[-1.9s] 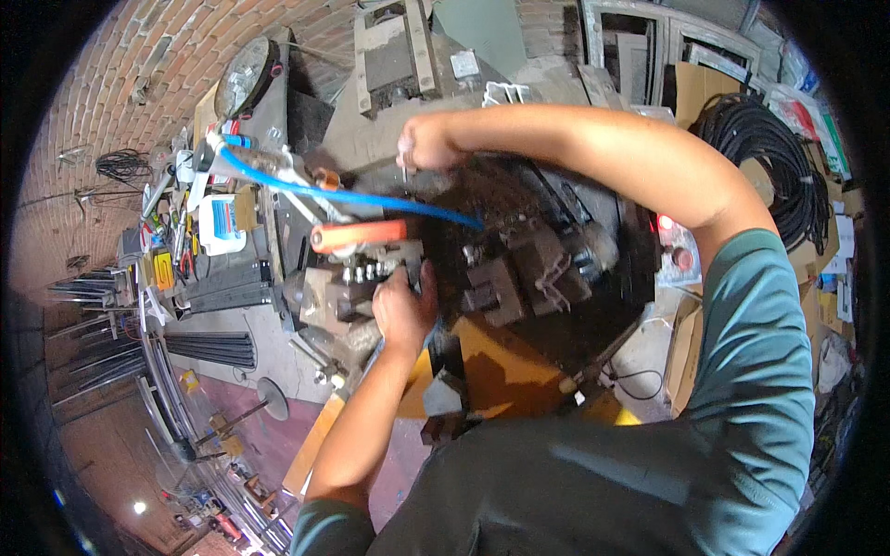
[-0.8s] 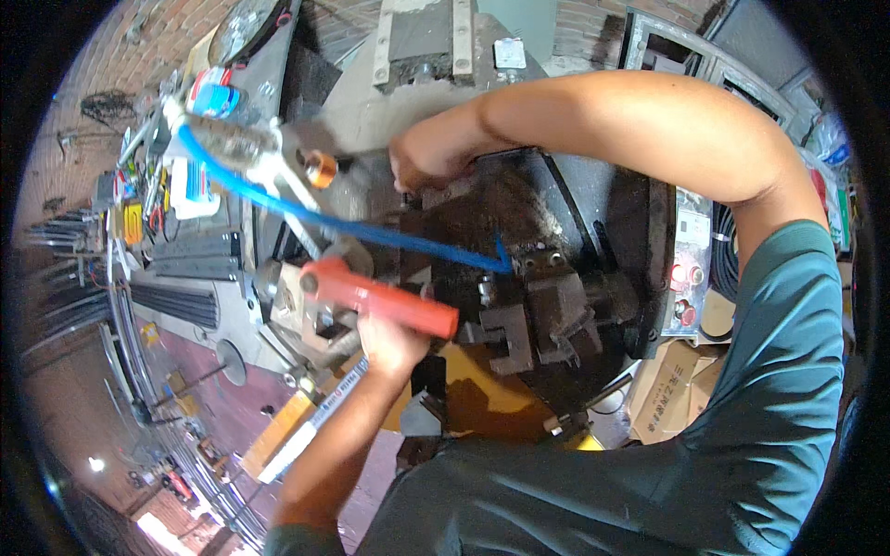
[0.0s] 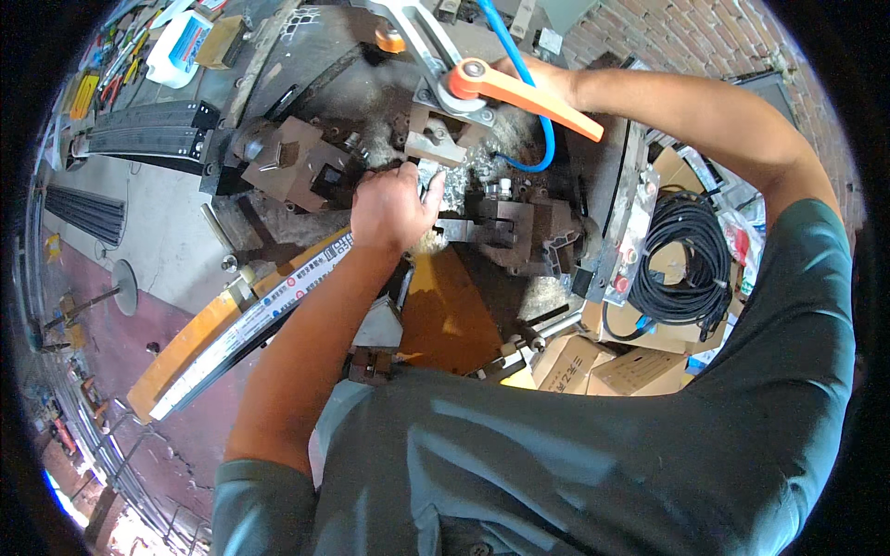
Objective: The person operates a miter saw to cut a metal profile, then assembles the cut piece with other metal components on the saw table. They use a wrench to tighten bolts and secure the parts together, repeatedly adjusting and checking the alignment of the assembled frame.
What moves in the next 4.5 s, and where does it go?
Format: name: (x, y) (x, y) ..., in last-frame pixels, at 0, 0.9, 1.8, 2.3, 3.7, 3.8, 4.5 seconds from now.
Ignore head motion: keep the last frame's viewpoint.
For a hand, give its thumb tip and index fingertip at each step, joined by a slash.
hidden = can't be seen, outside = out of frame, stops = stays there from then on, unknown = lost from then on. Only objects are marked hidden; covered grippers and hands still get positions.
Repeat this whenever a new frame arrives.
curved metal profile with white printed film: (285, 296) (285, 293) (285, 290) (284, 292) (287, 287) (283, 290) (259, 275)
left hand: (443, 178)/(411, 186) (443, 177)/(412, 188) (439, 177)/(408, 185) (441, 177)/(409, 185) (447, 183)/(418, 164) (443, 188)/(418, 166) (294, 296)/(265, 280)
right hand: (483, 99)/(475, 105) (474, 90)/(465, 90) (476, 99)/(478, 104) (490, 94)/(484, 88) (548, 57)/(557, 59) (554, 48)/(559, 54) (587, 297)/(579, 282)

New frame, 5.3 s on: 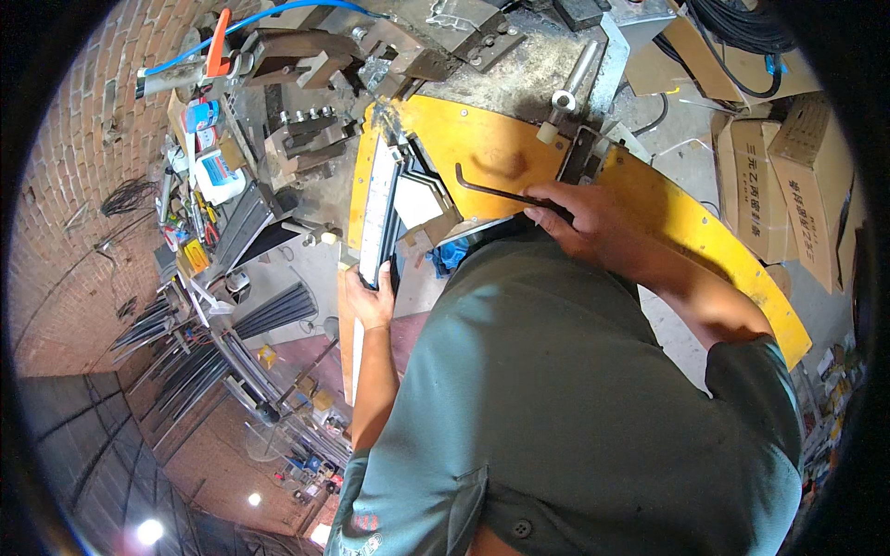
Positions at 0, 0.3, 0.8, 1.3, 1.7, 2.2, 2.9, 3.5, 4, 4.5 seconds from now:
L-shaped hex wrench: (512, 196) (498, 224) (487, 250) (481, 241) (485, 240) (494, 225) (481, 232) (464, 243) (493, 228) (467, 269)
left hand: (387, 265)/(363, 265) (383, 266)/(360, 262) (451, 255)/(464, 268) (452, 245)/(463, 257) (452, 242)/(463, 252) (461, 229)/(469, 238) (482, 202)/(498, 210) (506, 179)/(517, 190) (486, 200)/(498, 210) (471, 219)/(485, 226)
right hand: (534, 215)/(529, 197) (522, 237)/(522, 229) (506, 251)/(511, 247) (497, 243)/(506, 237) (499, 244)/(515, 239) (505, 229)/(523, 222) (493, 245)/(507, 237) (469, 248)/(478, 236) (496, 234)/(525, 226) (471, 283)/(471, 267)

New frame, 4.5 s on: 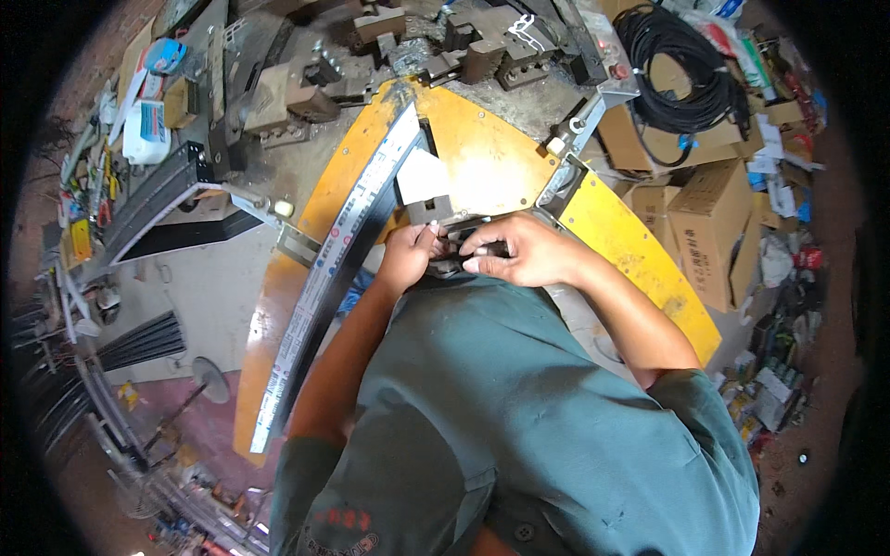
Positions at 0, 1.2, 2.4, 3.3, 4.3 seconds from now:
curved metal profile with white printed film: (327, 264) (327, 264) (327, 264) (309, 265) (292, 298)
L-shaped hex wrench: (466, 254) hidden (473, 225) (444, 235) (435, 245)
left hand: (435, 226)/(444, 236) (423, 233)/(434, 229) (455, 212)/(462, 221) (365, 158)/(345, 177) (353, 170)/(338, 167)
right hand: (472, 267)/(467, 254) (430, 256)/(427, 255) (477, 237)/(499, 224) (456, 254)/(464, 250) (456, 262)/(457, 258)

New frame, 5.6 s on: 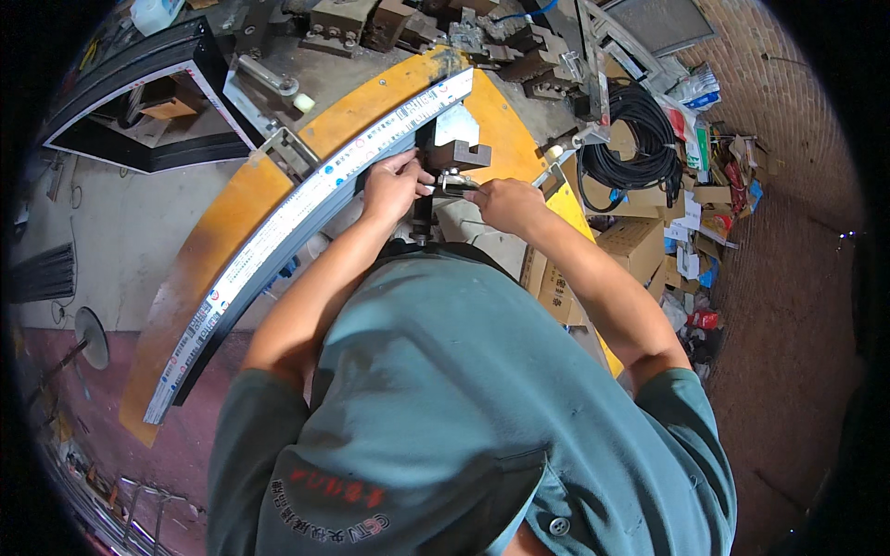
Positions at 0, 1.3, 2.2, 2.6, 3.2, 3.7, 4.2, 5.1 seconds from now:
curved metal profile with white printed film: (281, 225) (281, 225) (281, 225) (281, 225) (254, 211) (226, 261) (255, 239) (286, 178)
L-shaped hex wrench: (459, 193) (469, 191) (474, 193) (455, 198) (433, 212) (437, 192) (431, 206) (445, 201)
left hand: (416, 161)/(417, 154) (459, 177)/(464, 192) (453, 182)/(457, 195) (426, 196)/(416, 203) (397, 97)/(364, 115) (380, 105)/(346, 120) (392, 110)/(360, 118) (412, 95)/(384, 113)
right hand: (468, 196)/(485, 203) (482, 201)/(491, 201) (470, 202)/(484, 200) (462, 207)/(478, 208) (448, 222)/(444, 213) (451, 230)/(452, 220) (449, 233)/(444, 227) (450, 214)/(461, 214)

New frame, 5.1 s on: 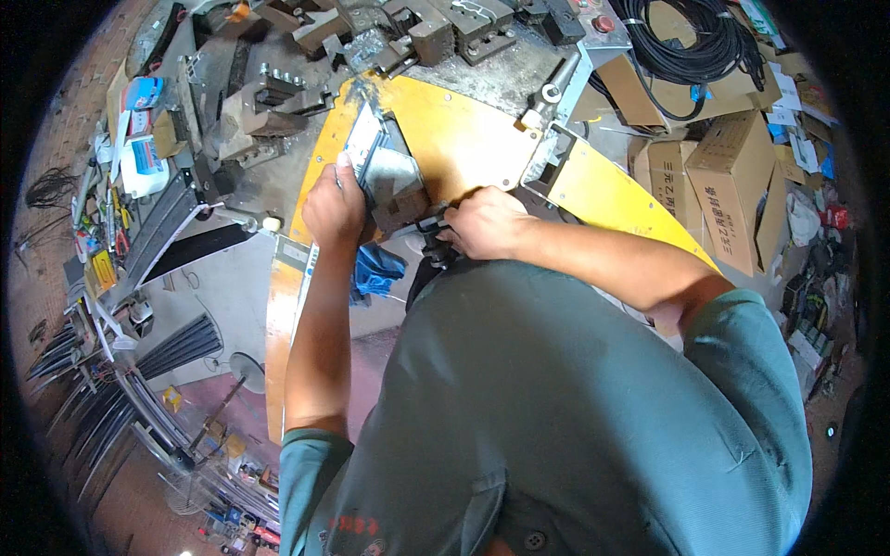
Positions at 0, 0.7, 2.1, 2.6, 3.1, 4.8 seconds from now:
curved metal profile with white printed film: (314, 254) (317, 273) stops
L-shaped hex wrench: (441, 227) (442, 219) (434, 225) (458, 211) (458, 219) (504, 195)
left hand: (344, 158)/(343, 178) (337, 160)/(337, 161) (410, 219)/(424, 222) (426, 206)/(440, 216) (460, 198)/(473, 211) (367, 220)/(371, 203)
right hand: (447, 240)/(466, 229) (448, 227)/(468, 219) (442, 227)/(451, 220) (450, 224)/(493, 209) (462, 240)/(487, 228) (481, 231)/(475, 234)

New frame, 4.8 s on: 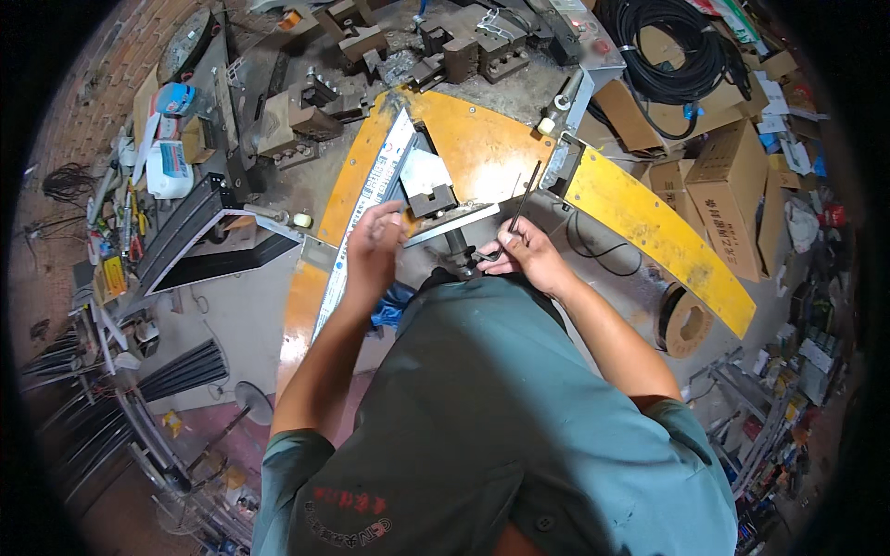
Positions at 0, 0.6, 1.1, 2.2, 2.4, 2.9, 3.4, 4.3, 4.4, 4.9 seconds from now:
curved metal profile with white printed film: (343, 264) (353, 260) (356, 254) (358, 257) (358, 259) (357, 258) (355, 262) (359, 253) stops
L-shaped hex wrench: (524, 199) (506, 200) (501, 217) (465, 240) (507, 214) (504, 215) (495, 237) (512, 215) (510, 217) (502, 221)
left hand: (398, 218)/(401, 204) (406, 192)/(445, 149) (412, 180)/(446, 149) (413, 192)/(447, 148) (412, 192)/(445, 148) (413, 192)/(445, 149) (415, 188)/(445, 152) (407, 175)/(440, 156) stops
right hand: (504, 233)/(498, 238) (463, 226)/(473, 217) (461, 219)/(465, 214) (456, 237)/(456, 226) (462, 228)/(469, 222) (467, 218)/(470, 214) (456, 237)/(467, 236) (475, 238)/(483, 231) (472, 238)/(481, 232) (466, 233)/(473, 230)

